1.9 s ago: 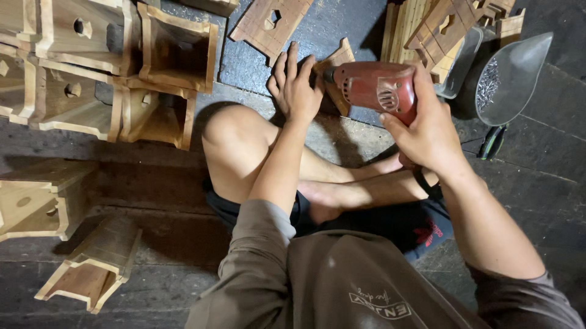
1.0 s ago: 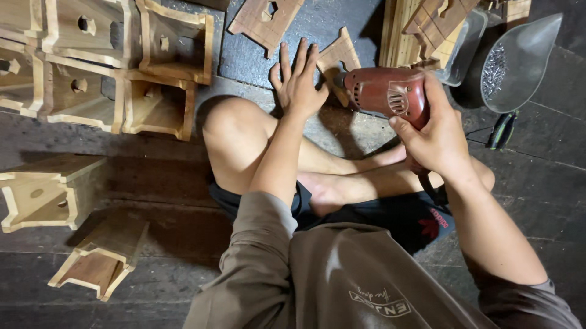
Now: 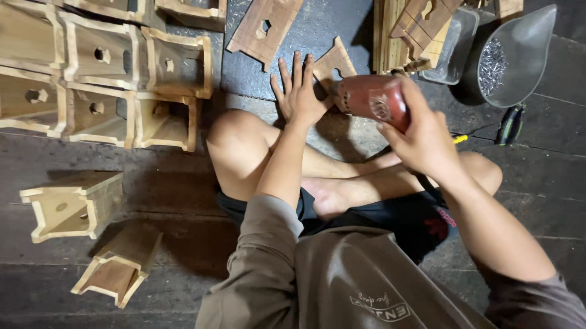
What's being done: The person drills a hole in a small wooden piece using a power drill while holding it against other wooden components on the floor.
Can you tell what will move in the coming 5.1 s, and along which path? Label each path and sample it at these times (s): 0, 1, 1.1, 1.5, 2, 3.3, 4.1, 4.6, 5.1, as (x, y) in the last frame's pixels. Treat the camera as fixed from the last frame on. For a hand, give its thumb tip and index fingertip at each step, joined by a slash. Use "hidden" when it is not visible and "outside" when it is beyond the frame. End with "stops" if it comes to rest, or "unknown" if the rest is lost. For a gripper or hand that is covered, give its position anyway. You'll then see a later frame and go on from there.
red power drill: (374, 98) (457, 152) (457, 152) (449, 160) (434, 164) (398, 126) (380, 119) (378, 113) (402, 99)
tan wooden panel: (335, 70) (282, 29) (287, 34) (273, 11) (263, 20) stops
dark grooved wooden panel: (426, 13) (426, 13) (426, 13) (426, 13) (442, 1) (341, 76) stops
left hand: (338, 98)/(308, 55) (303, 28)/(272, 7) (308, 29)/(283, 13) (297, 33)/outside (439, 34)/outside (335, 105)/(315, 66) (339, 109)/(314, 66) (337, 108)/(312, 67) (319, 93)/(301, 56)
right hand: (382, 129)/(397, 73) (460, 181)/(499, 153) (460, 182)/(493, 153) (450, 188)/(483, 159) (439, 192)/(470, 163) (401, 150)/(429, 114) (389, 154)/(407, 108) (383, 146)/(395, 97) (409, 129)/(436, 74)

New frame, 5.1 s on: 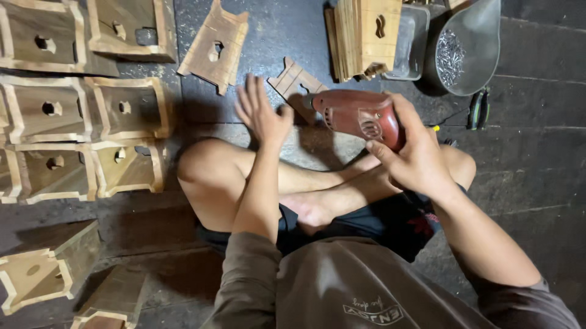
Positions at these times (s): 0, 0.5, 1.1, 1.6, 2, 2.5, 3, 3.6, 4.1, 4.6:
red power drill: (357, 114) (325, 91) (313, 88) (331, 100) (341, 112) (336, 110) (329, 111) (403, 125) (405, 122) (375, 124)
dark grooved wooden panel: (300, 89) (291, 80) (292, 81) (295, 84) (300, 84) (299, 85) (299, 83) (307, 78) (314, 83) (302, 87)
left hand: (284, 110)/(260, 77) (278, 95)/(268, 79) (289, 107)/(268, 75) (292, 107)/(268, 76) (290, 107)/(268, 75) (290, 107)/(269, 76) (306, 113)/(270, 75) (320, 91)/(279, 51) (317, 108)/(305, 67) (298, 112)/(273, 79)
right hand: (369, 142)/(385, 86) (336, 117)/(346, 63) (327, 118)/(327, 62) (342, 128)/(352, 68) (352, 137)/(363, 87) (344, 136)/(354, 80) (338, 138)/(345, 88) (411, 146)/(441, 95) (408, 146)/(434, 101) (385, 148)/(407, 105)

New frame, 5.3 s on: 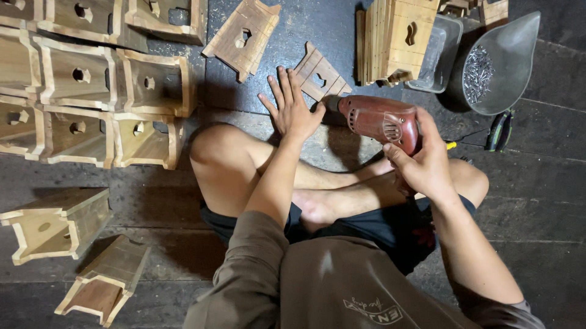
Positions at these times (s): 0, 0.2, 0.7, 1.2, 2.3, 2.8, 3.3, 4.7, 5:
red power drill: (380, 121) (377, 119) (361, 115) (372, 98) (320, 89) (339, 88) (360, 102) (509, 181) (544, 242)
dark grooved wooden panel: (319, 79) (318, 79) (319, 79) (317, 79) (313, 68) (313, 71) (317, 75) (325, 88) (325, 87)
left hand: (321, 106)/(289, 71) (321, 105)/(289, 72) (331, 110)/(290, 74) (299, 100)/(275, 71) (296, 102)/(286, 68) (311, 89)/(284, 65) (308, 99)/(285, 65) (322, 117)/(329, 70) (328, 114)/(340, 84)
right hand: (388, 144)/(411, 102) (379, 147)/(403, 101) (368, 145)/(381, 94) (380, 124)/(398, 68) (338, 118)/(337, 61) (355, 117)/(362, 56) (370, 127)/(385, 77) (505, 210)/(553, 189) (539, 267)/(543, 245)

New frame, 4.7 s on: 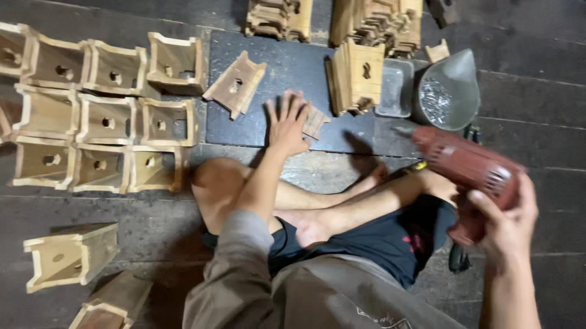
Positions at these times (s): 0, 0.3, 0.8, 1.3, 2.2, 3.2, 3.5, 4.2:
red power drill: (467, 167) (530, 233) (471, 256) (468, 258) (493, 256) (390, 155) (379, 154) (375, 151)
dark grooved wooden panel: (309, 120) (309, 121) (269, 80) (248, 75) (234, 90) stops
pale grooved wooden panel: (366, 71) (366, 71) (366, 71) (366, 71) (303, 87) (318, 122) stops
left hand: (308, 143)/(309, 104) (314, 140)/(321, 116) (294, 87)/(283, 75) (289, 84)/(245, 41) (317, 109)/(298, 76) (318, 140)/(297, 116) (323, 149)/(305, 124) (326, 144)/(303, 120)
right hand: (470, 192)/(504, 168) (531, 256)/(532, 238) (470, 274)/(465, 264) (468, 271)/(456, 261) (487, 272)/(480, 264) (401, 180)/(425, 148) (389, 176)/(408, 142) (382, 171)/(398, 136)

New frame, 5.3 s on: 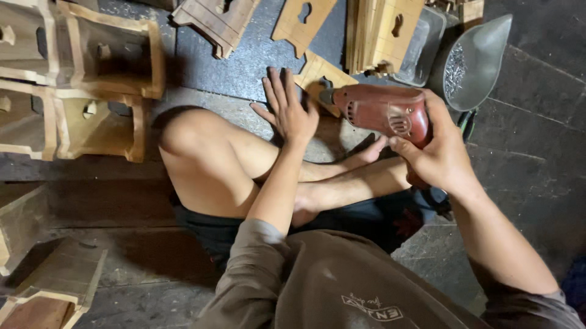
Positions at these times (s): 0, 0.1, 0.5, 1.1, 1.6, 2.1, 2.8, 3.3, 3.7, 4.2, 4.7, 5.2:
red power drill: (383, 111) (373, 102) (363, 97) (344, 94) (374, 109) (370, 112) (392, 125) (412, 150) (396, 141) (379, 132) (371, 127) (361, 123)
pale grooved wooden panel: (324, 82) (319, 79) (318, 77) (316, 71) (323, 80) (322, 80) (319, 84) (292, 82) (309, 80) stops
left hand: (308, 102)/(288, 71) (300, 96)/(291, 71) (299, 90)/(291, 71) (312, 92)/(293, 70) (310, 103)/(292, 68) (315, 98)/(291, 68) (319, 115)/(284, 75) (299, 109)/(276, 90) (307, 111)/(300, 70) (314, 106)/(301, 67) (320, 114)/(298, 67) (308, 118)/(299, 67)
right hand: (392, 138)/(412, 90) (382, 127)/(400, 79) (374, 123)/(391, 74) (361, 125)/(372, 63) (386, 136)/(404, 86) (378, 142)/(394, 90) (404, 155)/(423, 107) (418, 177)/(451, 144) (402, 167)/(436, 131) (384, 155)/(411, 120) (381, 155)/(398, 110) (373, 152)/(389, 103)

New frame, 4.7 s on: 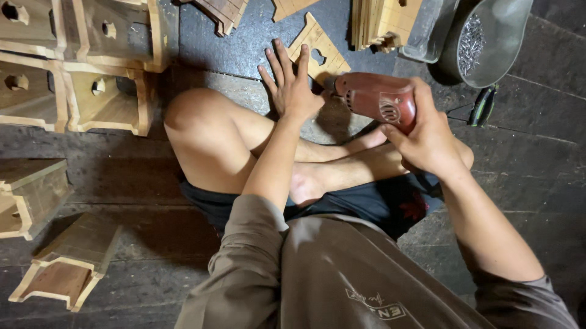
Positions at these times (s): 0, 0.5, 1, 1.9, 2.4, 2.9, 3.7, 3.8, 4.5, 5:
red power drill: (375, 99) (364, 95) (356, 64) (329, 63) (358, 76) (361, 80) (371, 87) (403, 94) (455, 142) (453, 140)
pale grooved wooden panel: (318, 56) (317, 55) (310, 50) (310, 44) (315, 52) (316, 52) (318, 51) (317, 54) (310, 77) (239, 2)
left hand: (327, 92)/(304, 44) (314, 98)/(304, 43) (294, 69)/(285, 43) (308, 69)/(281, 38) (310, 76)/(281, 38) (310, 74)/(281, 37) (313, 86)/(280, 38) (313, 83)/(280, 39) (332, 89)/(284, 45) (224, 10)/(187, 8)
right hand: (386, 129)/(403, 79) (377, 125)/(394, 72) (371, 92)/(384, 37) (344, 96)/(352, 32) (372, 106)/(386, 50) (373, 109)/(383, 57) (387, 123)/(398, 66) (415, 128)/(443, 73) (455, 171)/(468, 151) (450, 167)/(469, 147)

